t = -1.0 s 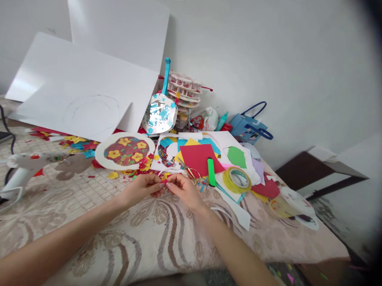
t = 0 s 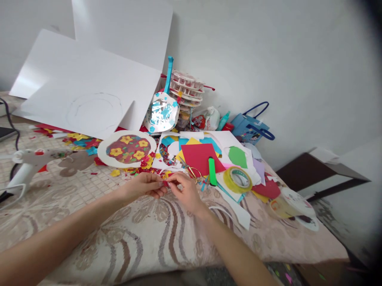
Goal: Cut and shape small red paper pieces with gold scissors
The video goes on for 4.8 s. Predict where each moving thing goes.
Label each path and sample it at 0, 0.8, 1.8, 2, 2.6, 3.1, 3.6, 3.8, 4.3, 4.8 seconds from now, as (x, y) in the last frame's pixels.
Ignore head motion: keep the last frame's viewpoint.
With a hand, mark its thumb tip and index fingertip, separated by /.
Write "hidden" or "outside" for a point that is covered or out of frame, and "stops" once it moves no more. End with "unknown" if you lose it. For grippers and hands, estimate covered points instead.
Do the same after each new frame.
right hand: (172, 184)/(166, 183) (170, 188)/(162, 189) (168, 182)/(169, 186) (168, 182)/(170, 187) (167, 184)/(169, 187) (168, 182)/(169, 186) (170, 181)/(170, 179) (170, 183)/(169, 178) (174, 183)/(167, 183) (168, 184)/(166, 185)

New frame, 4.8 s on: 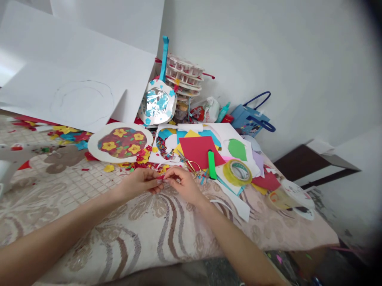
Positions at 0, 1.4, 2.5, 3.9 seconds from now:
right hand: (166, 179)/(164, 181) (168, 181)/(167, 177) (165, 178)/(167, 174) (166, 178)/(167, 183)

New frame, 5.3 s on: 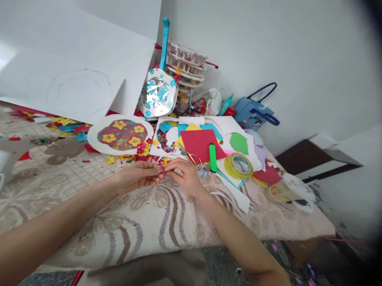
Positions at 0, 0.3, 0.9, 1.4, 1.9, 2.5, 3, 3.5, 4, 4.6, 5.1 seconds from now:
right hand: (167, 173)/(165, 173) (169, 171)/(165, 173) (168, 167)/(168, 169) (169, 166)/(169, 168) (169, 166)/(169, 167) (170, 166)/(170, 167) (169, 167)/(169, 168) (168, 165)/(169, 164) (167, 167)/(171, 164) (168, 166)/(169, 165) (170, 166)/(166, 163)

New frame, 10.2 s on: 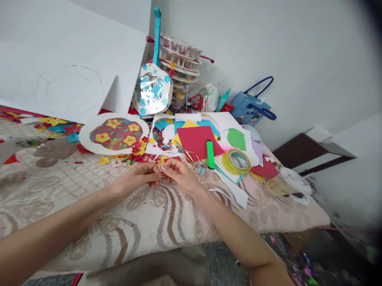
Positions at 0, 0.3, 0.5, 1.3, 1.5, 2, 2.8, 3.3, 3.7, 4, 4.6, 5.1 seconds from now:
small folded red paper piece: (160, 169) (162, 171) (164, 169) (160, 169) (162, 168) (159, 170) (161, 169) (163, 172) (164, 171) (176, 162) (176, 167) (175, 166)
gold scissors: (187, 154) (187, 154) (187, 154) (187, 154) (187, 154) (187, 154) (187, 154) (187, 154) (188, 152) (201, 148) (188, 156) (188, 156)
left hand: (163, 176)/(160, 181) (165, 180)/(161, 182) (164, 173)/(161, 180) (162, 167)/(160, 176) (164, 169)/(159, 179) (162, 166)/(159, 177) (165, 175)/(162, 179) (164, 173)/(162, 176) (165, 169)/(164, 172) (177, 163)/(175, 165) (179, 170)/(175, 173) (176, 166)/(174, 170)
right hand: (162, 167)/(164, 173) (161, 169)/(166, 174) (166, 162)/(165, 173) (162, 169)/(163, 174) (161, 170)/(162, 177) (160, 171)/(163, 176) (163, 169)/(166, 174) (190, 159)/(191, 156) (192, 156)/(192, 150) (191, 154)/(192, 157) (178, 164)/(180, 167) (184, 161)/(180, 168)

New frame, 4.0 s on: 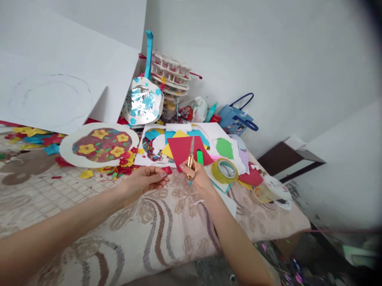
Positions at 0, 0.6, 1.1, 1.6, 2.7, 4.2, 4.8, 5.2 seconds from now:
small folded red paper piece: (166, 174) (166, 179) (164, 179) (159, 172) (158, 173) (158, 173) (159, 181) (160, 182)
gold scissors: (191, 159) (178, 167) (177, 168) (171, 182) (167, 187) (167, 189) (169, 195) (171, 198)
left hand: (167, 175)/(165, 177) (168, 182)/(165, 185) (166, 179)/(164, 182) (160, 173)/(158, 176) (161, 173)/(158, 177) (161, 174)/(159, 179) (163, 180)/(160, 183) (163, 183)/(160, 185)
right hand: (180, 166)/(182, 168) (167, 176)/(170, 179) (173, 174)/(170, 181) (167, 189)/(172, 196) (164, 193)/(171, 202) (165, 196)/(171, 207) (167, 203)/(174, 212) (168, 206)/(173, 215)

